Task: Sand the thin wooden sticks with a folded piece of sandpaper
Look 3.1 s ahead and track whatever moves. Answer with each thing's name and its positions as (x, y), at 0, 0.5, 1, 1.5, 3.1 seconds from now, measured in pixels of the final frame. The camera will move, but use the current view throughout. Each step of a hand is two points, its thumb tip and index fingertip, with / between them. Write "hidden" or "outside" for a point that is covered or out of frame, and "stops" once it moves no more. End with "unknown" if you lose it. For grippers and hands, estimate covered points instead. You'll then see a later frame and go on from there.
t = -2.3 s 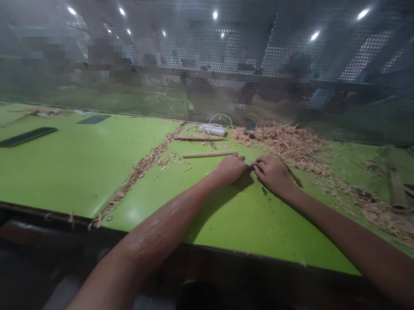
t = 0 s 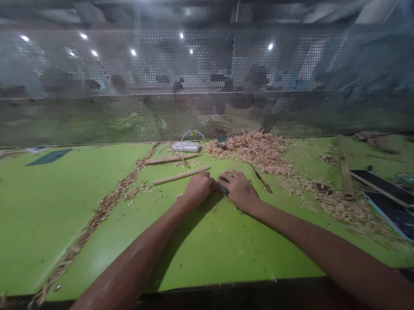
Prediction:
thin light wooden stick: (203, 188) (208, 186) (205, 185) (211, 183) (204, 176)
folded blue-gray sandpaper: (223, 187) (230, 181) (224, 184) (232, 178) (231, 178)
left hand: (215, 182)/(213, 187) (217, 181)/(212, 185) (216, 180)/(212, 183) (216, 180)/(212, 184) (200, 176)/(191, 179)
right hand: (230, 183)/(219, 181) (232, 181)/(222, 177) (231, 183)/(216, 178) (236, 179)/(222, 175) (232, 176)/(221, 171)

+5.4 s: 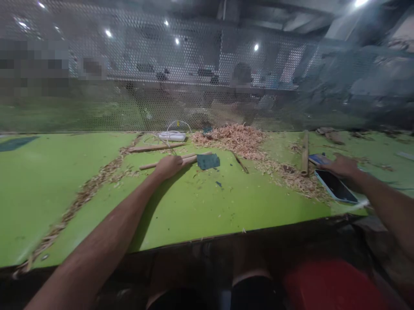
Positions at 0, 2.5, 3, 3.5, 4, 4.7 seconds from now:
thin light wooden stick: (184, 162) (190, 159) (192, 159) (192, 161) (195, 161) (191, 162)
folded blue-gray sandpaper: (208, 161) (208, 157) (213, 154) (200, 160) (195, 161) (215, 153)
left hand: (186, 161)/(179, 166) (187, 160)/(182, 165) (190, 159)/(184, 166) (193, 161)/(188, 165) (193, 162)/(189, 167) (189, 162)/(187, 163)
right hand: (318, 162)/(332, 154) (202, 160)/(205, 160) (210, 154)/(208, 156) (201, 161)/(191, 157) (201, 163)/(189, 159) (203, 159)/(199, 157)

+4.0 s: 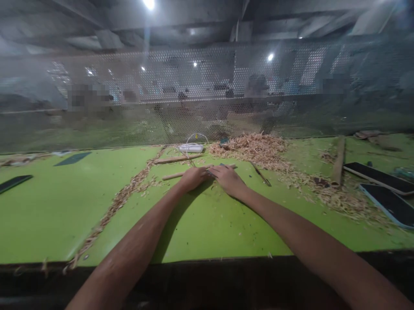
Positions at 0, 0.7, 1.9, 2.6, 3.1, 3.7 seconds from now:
folded blue-gray sandpaper: (213, 173) (232, 164) (226, 167) (222, 169) (223, 168) (236, 165)
right hand: (218, 175)/(206, 171) (221, 171)/(216, 169) (226, 172)/(215, 167) (219, 175)/(208, 171) (221, 175)/(209, 169) (226, 170)/(216, 167)

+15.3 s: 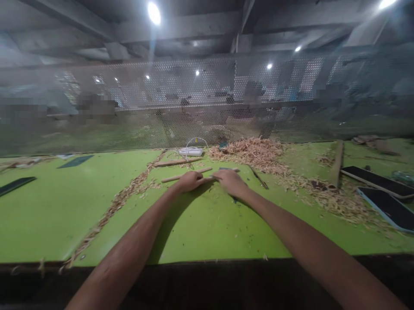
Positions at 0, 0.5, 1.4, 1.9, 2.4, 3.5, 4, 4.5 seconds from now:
folded blue-gray sandpaper: (226, 172) (234, 169) (231, 170) (230, 171) (221, 176) (218, 172) (221, 170) (235, 169)
left hand: (210, 179)/(201, 186) (207, 174)/(198, 184) (207, 174)/(200, 184) (207, 174)/(200, 184) (206, 175)/(199, 184) (203, 172)/(197, 182) stops

